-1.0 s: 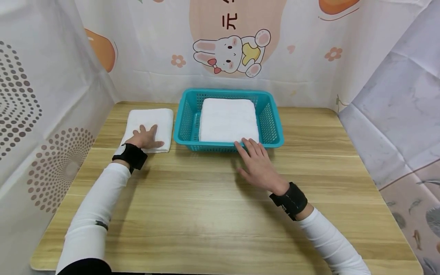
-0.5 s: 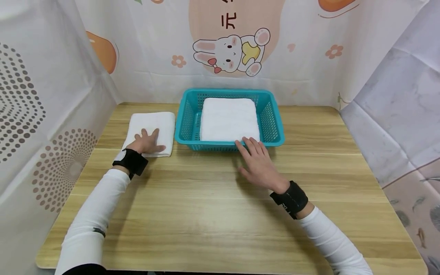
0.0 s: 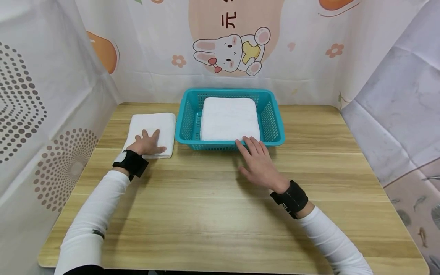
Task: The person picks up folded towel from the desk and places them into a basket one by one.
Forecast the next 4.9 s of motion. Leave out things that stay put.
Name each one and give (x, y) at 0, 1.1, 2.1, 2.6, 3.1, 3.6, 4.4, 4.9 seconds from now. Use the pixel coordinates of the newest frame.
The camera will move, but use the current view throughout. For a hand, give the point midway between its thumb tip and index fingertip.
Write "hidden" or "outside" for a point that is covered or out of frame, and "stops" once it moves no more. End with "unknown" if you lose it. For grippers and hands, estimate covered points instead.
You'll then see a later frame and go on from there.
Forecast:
folded white towel: hidden (152, 140) (152, 140) (152, 141) (152, 143) (151, 144) (151, 148) (151, 151)

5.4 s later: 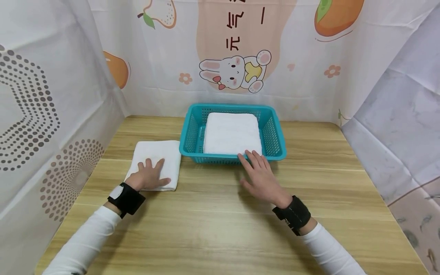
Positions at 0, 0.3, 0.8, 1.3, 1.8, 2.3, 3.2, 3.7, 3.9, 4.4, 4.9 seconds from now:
folded white towel: (155, 164) (156, 166) (156, 168) (156, 169) (157, 173) (160, 180) (163, 185) (166, 187) (167, 188) (169, 188) (174, 191)
left hand: (169, 171) (169, 172) (169, 175) (158, 168) (152, 168) (155, 175) (158, 180) (161, 182) (162, 183) (165, 184) (169, 186)

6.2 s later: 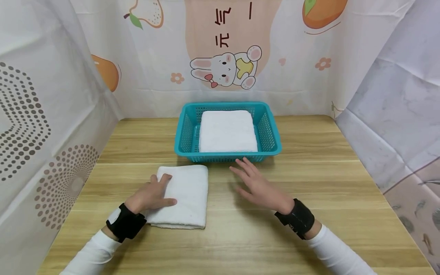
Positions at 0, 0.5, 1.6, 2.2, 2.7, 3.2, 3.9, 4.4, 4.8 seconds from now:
folded white towel: (181, 196) (185, 198) (187, 198) (192, 199) (193, 199) (196, 198) (201, 199) (203, 199) (206, 198)
left hand: (177, 190) (180, 191) (183, 190) (187, 191) (184, 186) (181, 182) (187, 188) (193, 191) (194, 191)
right hand: (238, 179) (235, 192) (234, 195) (228, 197) (226, 197) (229, 196) (226, 200) stops

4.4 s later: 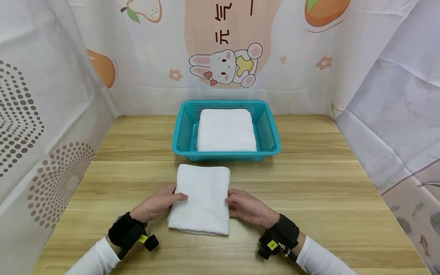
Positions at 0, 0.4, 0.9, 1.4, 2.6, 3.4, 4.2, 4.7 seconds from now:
folded white towel: (201, 199) (204, 198) (206, 200) (205, 198) (213, 200) (213, 199) (213, 200) (218, 201)
left hand: (191, 191) (192, 191) (199, 194) (198, 193) (200, 195) (203, 200) (202, 200) (207, 201)
right hand: (225, 200) (223, 197) (221, 194) (220, 191) (235, 193) (236, 193) (230, 202) (235, 203)

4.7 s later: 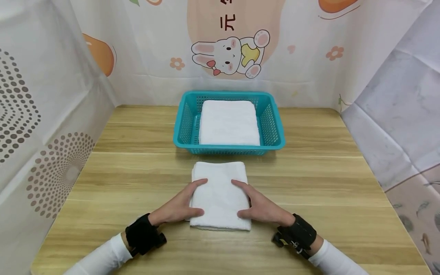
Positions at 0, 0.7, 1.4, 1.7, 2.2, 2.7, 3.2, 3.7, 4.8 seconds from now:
folded white towel: (220, 196) (225, 196) (228, 185) (231, 169) (236, 141) (237, 125) (236, 116) (232, 119) (230, 121)
left hand: (209, 196) (214, 198) (214, 188) (217, 173) (222, 145) (225, 125) (224, 117) (222, 121) (219, 124)
right hand: (238, 198) (243, 200) (249, 189) (252, 173) (256, 146) (257, 127) (254, 119) (250, 123) (252, 127)

